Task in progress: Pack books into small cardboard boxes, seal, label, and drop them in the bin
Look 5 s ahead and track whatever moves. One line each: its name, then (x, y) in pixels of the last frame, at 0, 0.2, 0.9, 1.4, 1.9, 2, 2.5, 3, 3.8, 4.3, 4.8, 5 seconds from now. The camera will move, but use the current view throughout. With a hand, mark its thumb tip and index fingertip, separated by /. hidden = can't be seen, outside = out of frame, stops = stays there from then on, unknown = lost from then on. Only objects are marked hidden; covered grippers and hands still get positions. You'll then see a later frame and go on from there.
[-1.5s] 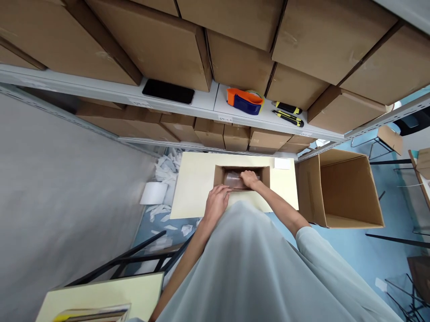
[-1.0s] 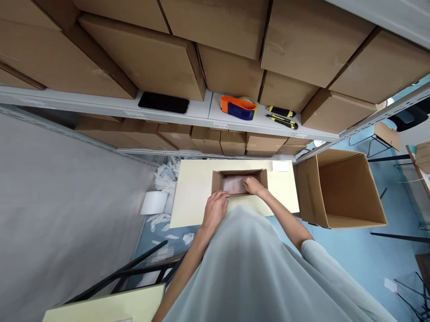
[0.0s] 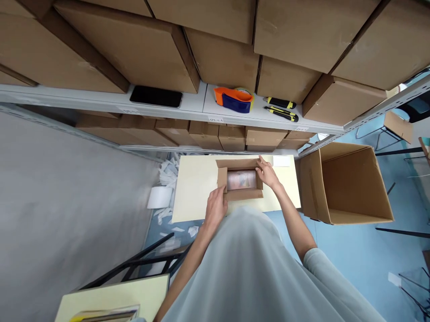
orange and blue tape dispenser: (234, 99) (234, 99) (234, 99) (234, 99) (234, 99) (234, 99) (234, 99) (227, 98) (240, 156) (241, 185) (241, 194) (241, 197)
left hand: (223, 198)/(227, 185) (231, 195)/(229, 185) (223, 184)/(211, 167) (224, 178)/(224, 175) (223, 174)/(222, 174) (223, 175)/(223, 174) (221, 175)/(222, 174) (230, 123)/(233, 116) (232, 175)/(232, 169) (220, 194)/(217, 184) (213, 200)/(221, 187) (215, 204)/(226, 194)
right hand: (257, 168)/(254, 162) (256, 169)/(255, 159) (257, 171)/(258, 159) (256, 178)/(254, 173) (255, 173)/(252, 173) (255, 173)/(251, 173) (252, 175)/(250, 173) (232, 105)/(234, 93) (234, 170)/(234, 164) (233, 197)/(233, 190) (242, 208)/(242, 206) (244, 208)/(243, 208)

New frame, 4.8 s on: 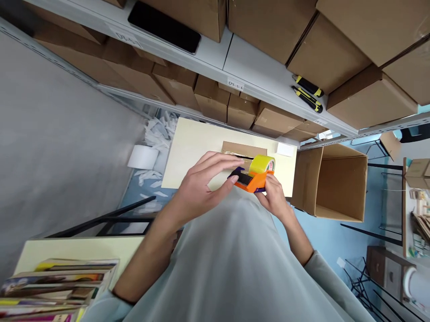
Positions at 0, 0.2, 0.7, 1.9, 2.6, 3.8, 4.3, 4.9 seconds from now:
orange and blue tape dispenser: (254, 175) (254, 178) (250, 187) (250, 160) (246, 159) (290, 165) (279, 163) (278, 165)
left hand: (237, 175)/(246, 163) (239, 180)/(249, 172) (235, 190)/(243, 183) (209, 153)/(206, 146) (219, 153)/(214, 150) (224, 150)/(224, 157) (226, 149)/(224, 157) (235, 150)/(229, 143)
right hand: (252, 189)/(252, 187) (255, 190)/(253, 189) (250, 201)/(251, 199) (242, 166)/(257, 169) (237, 161)/(251, 164) (286, 168)/(292, 170) (271, 167)/(271, 165) (278, 171)/(279, 170)

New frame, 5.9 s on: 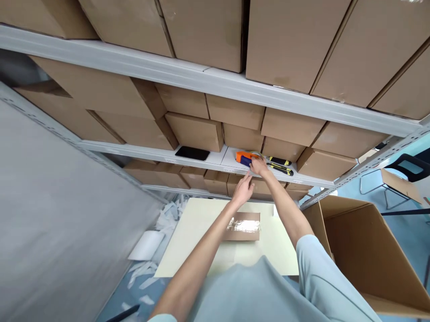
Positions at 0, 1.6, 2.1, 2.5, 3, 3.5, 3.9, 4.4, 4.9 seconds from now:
small cardboard box: (242, 226) (242, 223) (241, 225) (244, 219) (244, 232) (243, 235) (242, 236) (245, 235) (248, 233)
left hand: (253, 184)/(254, 174) (230, 218)/(229, 216) (224, 227)/(223, 221) (225, 230)/(223, 219) (226, 254)/(223, 244) (228, 250)/(226, 236) (226, 247)/(222, 238) (244, 230)/(243, 222) (277, 225)/(278, 219)
right hand: (251, 163)/(252, 160) (257, 218)/(260, 214) (259, 224)/(261, 221) (261, 227)/(265, 226) (257, 252)/(263, 250) (258, 249)/(260, 241) (258, 248)/(262, 239) (275, 233)/(276, 227) (280, 219)/(278, 213)

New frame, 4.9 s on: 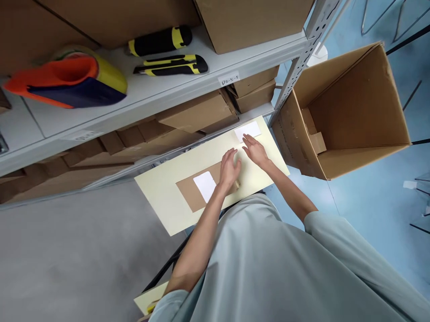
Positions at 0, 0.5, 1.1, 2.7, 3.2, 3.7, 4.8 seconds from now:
white adhesive label: (248, 131) (248, 131) (245, 131) (226, 139) (226, 139) (228, 139) (229, 137)
left hand: (238, 159)/(238, 150) (243, 153)/(242, 143) (251, 155)/(251, 143) unknown
right hand: (244, 147)/(240, 140) (247, 144)/(239, 138) (261, 135)/(253, 134) (247, 138)/(238, 127) (244, 140)/(237, 130) stops

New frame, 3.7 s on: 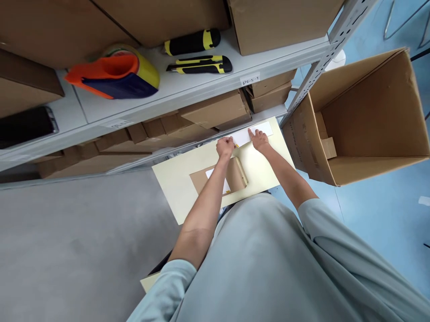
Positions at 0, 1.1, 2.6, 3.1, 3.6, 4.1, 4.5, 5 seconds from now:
white adhesive label: (240, 137) (241, 136) (219, 155) (193, 200) (173, 217) (156, 224) (143, 229) (145, 227)
right hand: (256, 140)/(249, 129) (255, 140)/(250, 127) (250, 139)/(251, 129) (190, 206)/(204, 203) (169, 226)/(193, 220) (147, 249)/(175, 227) (140, 250)/(163, 229) (143, 248)/(164, 227)

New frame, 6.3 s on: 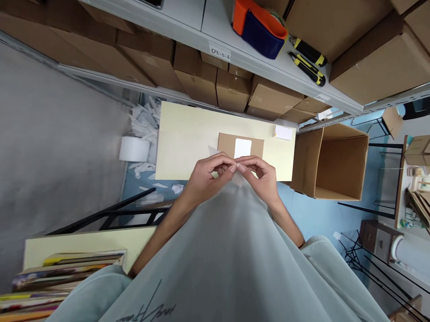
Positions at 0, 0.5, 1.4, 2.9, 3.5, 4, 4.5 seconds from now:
white adhesive label: (225, 158) (230, 158) (220, 161) (252, 153) (234, 170) (249, 158) (242, 153)
white label backing paper: hidden (206, 158) outside hidden hidden hidden hidden
left hand: (237, 167)/(236, 171) (191, 157)/(190, 160) (25, 60)/(2, 42) (244, 149)/(235, 149) (234, 156)/(229, 155) (238, 166)/(236, 169) (235, 164)/(233, 169)
right hand: (237, 166)/(239, 167) (243, 159)/(244, 162) (231, 167)/(234, 171) (271, 155)/(268, 157) (245, 184)/(240, 191) (259, 147)/(258, 148) (248, 140)/(247, 141)

